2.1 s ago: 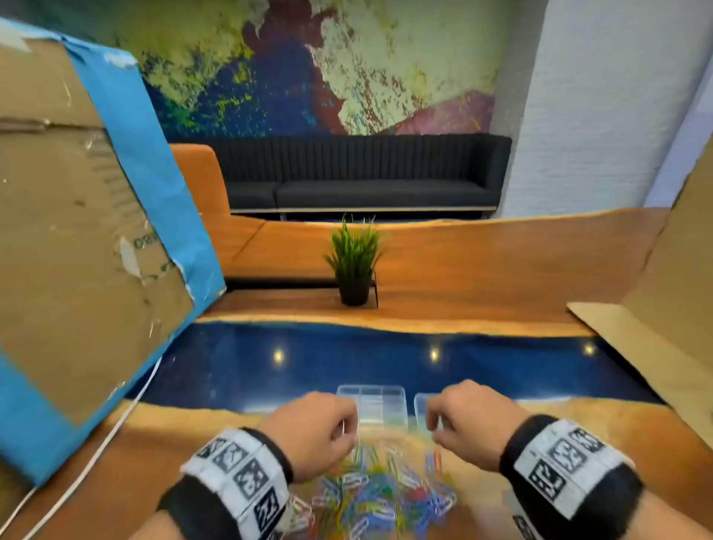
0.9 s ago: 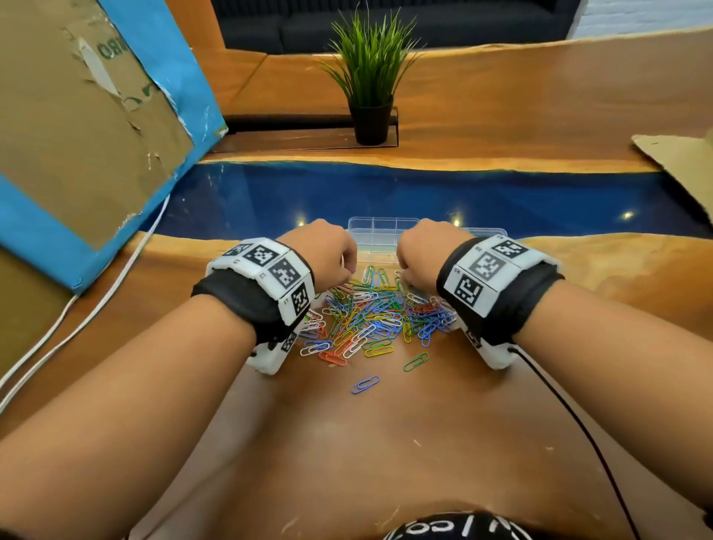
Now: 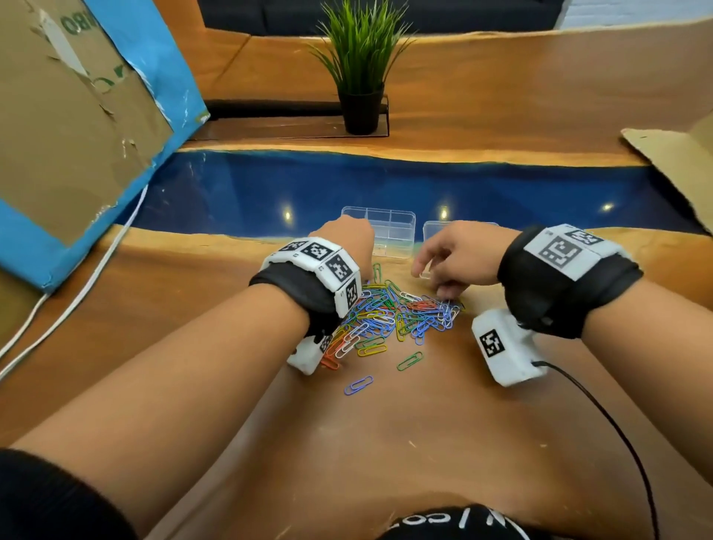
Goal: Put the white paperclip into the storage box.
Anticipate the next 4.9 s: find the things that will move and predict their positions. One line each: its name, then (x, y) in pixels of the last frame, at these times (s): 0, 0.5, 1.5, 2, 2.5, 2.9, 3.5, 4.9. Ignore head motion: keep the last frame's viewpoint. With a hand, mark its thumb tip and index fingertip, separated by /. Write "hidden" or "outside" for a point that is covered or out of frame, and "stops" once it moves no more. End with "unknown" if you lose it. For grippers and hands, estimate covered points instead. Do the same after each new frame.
bunch of white paperclips: (428, 272) (426, 276) (422, 285) (419, 229) (403, 244) stops
left hand: (367, 268)/(360, 265) (367, 274)/(350, 265) (362, 291)/(356, 290) (394, 231)/(390, 237) (404, 219)/(421, 215) (394, 236)/(390, 241) (342, 313)/(336, 305) (322, 270)/(326, 280)
right hand: (437, 275)/(416, 281) (401, 291)/(405, 291) (401, 280)/(385, 283) (399, 213)/(399, 212) (418, 208)/(412, 211) (449, 250)/(440, 256) (445, 295)/(443, 304) (479, 302)/(486, 300)

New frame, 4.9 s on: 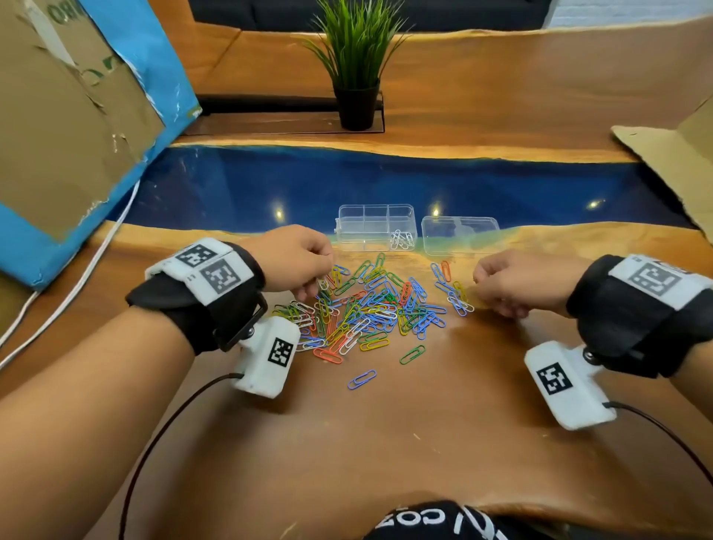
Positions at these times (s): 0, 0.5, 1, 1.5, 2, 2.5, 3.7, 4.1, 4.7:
bunch of white paperclips: hidden hidden (452, 249) (444, 285) (398, 259) hidden hidden (395, 212) (409, 229)
left hand: (324, 265)/(328, 275) (306, 275)/(314, 290) (330, 255)/(336, 246) (327, 259)/(316, 262) (334, 259)/(328, 259) (289, 238)/(300, 234) (298, 263)/(274, 259) (338, 229)/(325, 234) (402, 220)/(402, 224)
right hand: (481, 296)/(488, 293) (452, 313)/(468, 313) (439, 267)/(443, 270) (435, 301)/(439, 304) (410, 260)/(404, 249) (366, 268)/(345, 267) (297, 265)/(303, 262) (375, 205)/(379, 212) (407, 191)/(402, 194)

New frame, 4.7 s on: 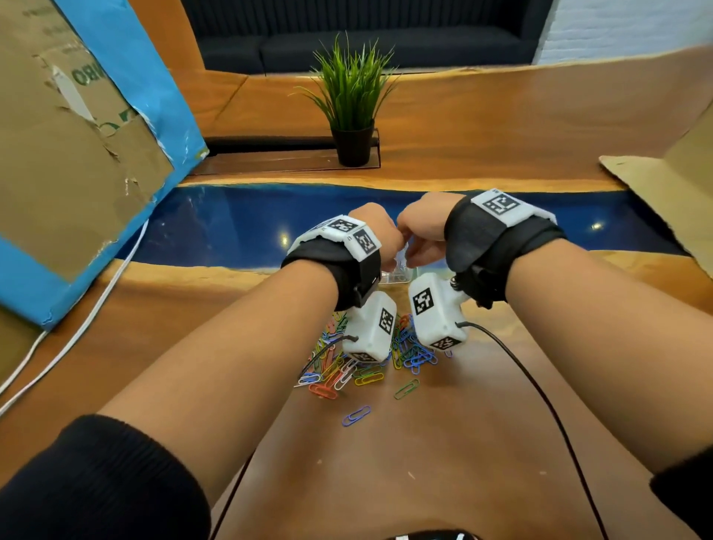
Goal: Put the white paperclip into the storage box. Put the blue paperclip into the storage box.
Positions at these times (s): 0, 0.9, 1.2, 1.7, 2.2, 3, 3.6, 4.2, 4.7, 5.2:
blue paperclip: hidden hidden hidden hidden hidden hidden hidden (483, 328) (436, 294) (392, 264)
left hand: (394, 254)/(394, 257) (379, 258)/(398, 252) (379, 257)/(397, 250) (372, 285)/(365, 290) (414, 335)/(403, 321) (394, 300)/(404, 312) (412, 318)/(402, 316) (414, 327)/(400, 318) (371, 264)/(373, 265) (370, 252)/(376, 257)
right hand: (397, 227)/(394, 229) (401, 260)/(395, 265) (407, 254)/(395, 251) (421, 286)/(419, 292) (412, 330)/(410, 323) (435, 305)/(431, 308) (423, 341)/(428, 339) (460, 318)/(462, 318) (431, 349)/(455, 342) (399, 257)/(399, 255)

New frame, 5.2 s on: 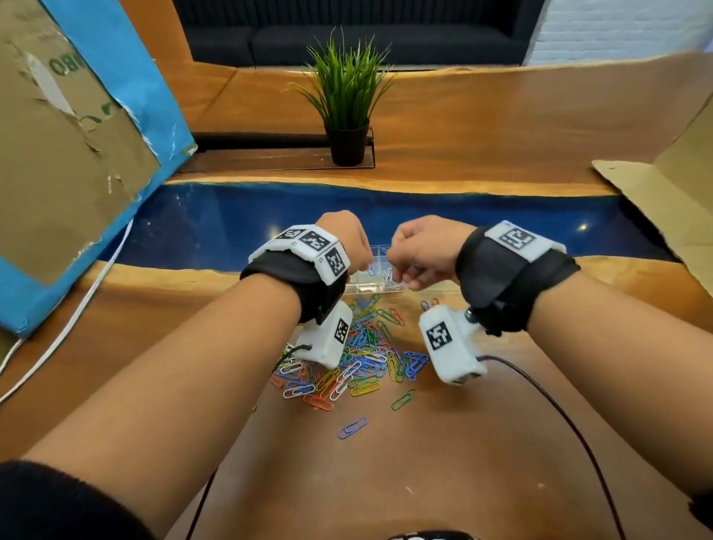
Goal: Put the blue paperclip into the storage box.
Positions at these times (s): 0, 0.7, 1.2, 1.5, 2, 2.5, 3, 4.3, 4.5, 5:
blue paperclip: (390, 271) (370, 280) hidden hidden hidden hidden hidden hidden hidden hidden
blue paperclip: hidden hidden (328, 311) (330, 313) (329, 299) (351, 273) (366, 280) hidden hidden hidden
bunch of blue paperclips: hidden hidden hidden hidden hidden hidden hidden hidden (351, 325) (384, 293)
bunch of blue paperclips: hidden hidden hidden hidden hidden hidden hidden (287, 314) (298, 295) hidden
left hand: (367, 257)/(373, 263) (359, 254)/(374, 244) (319, 303)/(326, 296) (324, 312)/(327, 308) (324, 299)/(332, 295) (352, 265)/(355, 262) (357, 258)/(364, 256) (279, 316)/(276, 313) (294, 303)/(303, 297) (298, 300)/(300, 315)
right hand: (397, 264)/(398, 262) (376, 253)/(377, 262) (364, 290)/(366, 291) (355, 297)/(365, 293) (349, 299)/(345, 291) (378, 266)/(378, 271) (387, 268)/(377, 268) (354, 321)/(340, 321) (352, 323)/(343, 321) (377, 277)/(366, 283)

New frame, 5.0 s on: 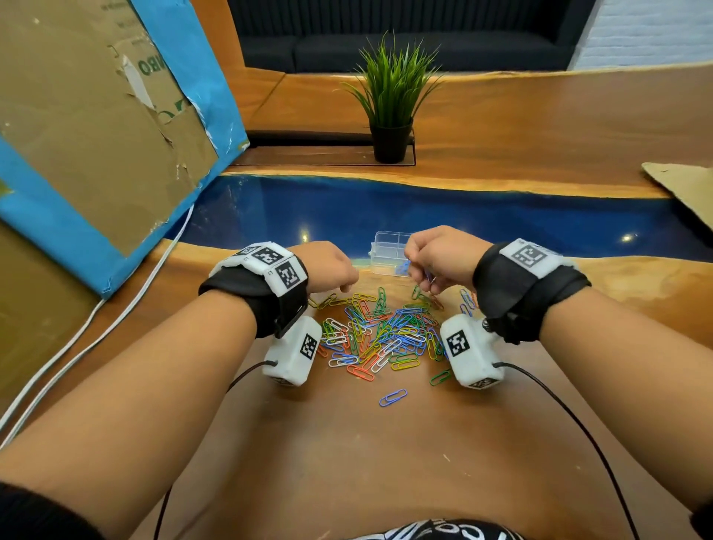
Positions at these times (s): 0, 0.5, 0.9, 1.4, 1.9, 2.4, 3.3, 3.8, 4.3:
bunch of blue paperclips: (429, 275) (428, 280) (427, 284) (427, 289) hidden hidden (434, 279) (438, 278) (441, 278)
bunch of blue paperclips: hidden hidden hidden hidden hidden hidden (381, 271) (380, 278) (359, 275)
left hand: (346, 279)/(347, 292) (354, 310)/(352, 304) (349, 313)/(348, 311) (367, 314)/(358, 309) (358, 322)/(354, 316) (357, 288)/(356, 285) (364, 280)/(375, 270) (361, 279)/(385, 271) (370, 261)/(381, 256)
right hand: (422, 261)/(413, 264) (405, 305)/(403, 306) (395, 302)/(409, 302) (405, 282)/(400, 286) (386, 307)/(413, 288) (392, 318)/(396, 319) (420, 257)/(424, 269) (403, 323)/(405, 317) (428, 270)/(431, 267)

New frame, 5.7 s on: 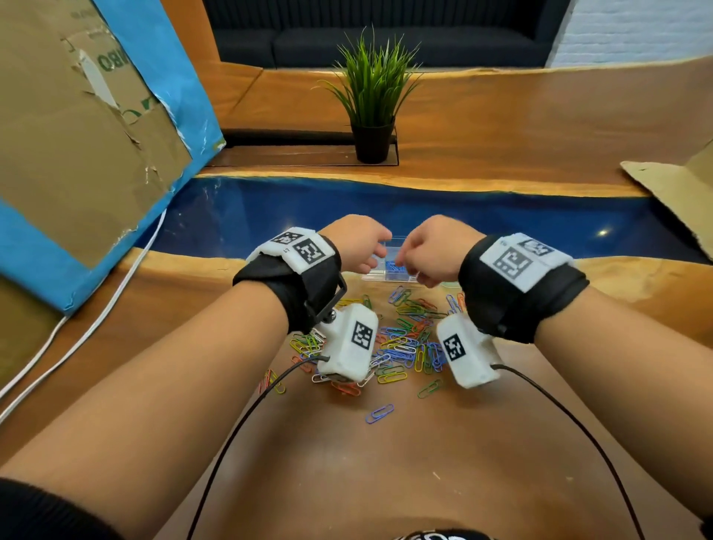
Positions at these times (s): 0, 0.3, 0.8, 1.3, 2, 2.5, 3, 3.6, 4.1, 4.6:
left hand: (385, 232)/(391, 238) (362, 281)/(366, 289) (342, 332)/(334, 317) (351, 313)/(342, 312) (355, 325)/(346, 317) (349, 328)/(347, 312) (348, 293)/(362, 304) (372, 347)/(368, 336) (368, 326)/(364, 328) (353, 273)/(356, 273)
right hand: (407, 256)/(396, 266) (390, 288)/(379, 290) (389, 304)/(410, 303) (393, 286)/(378, 283) (381, 322)/(391, 324) (398, 319)/(398, 325) (389, 327)/(401, 338) (382, 349)/(381, 350) (381, 345)/(406, 348) (407, 272)/(409, 274)

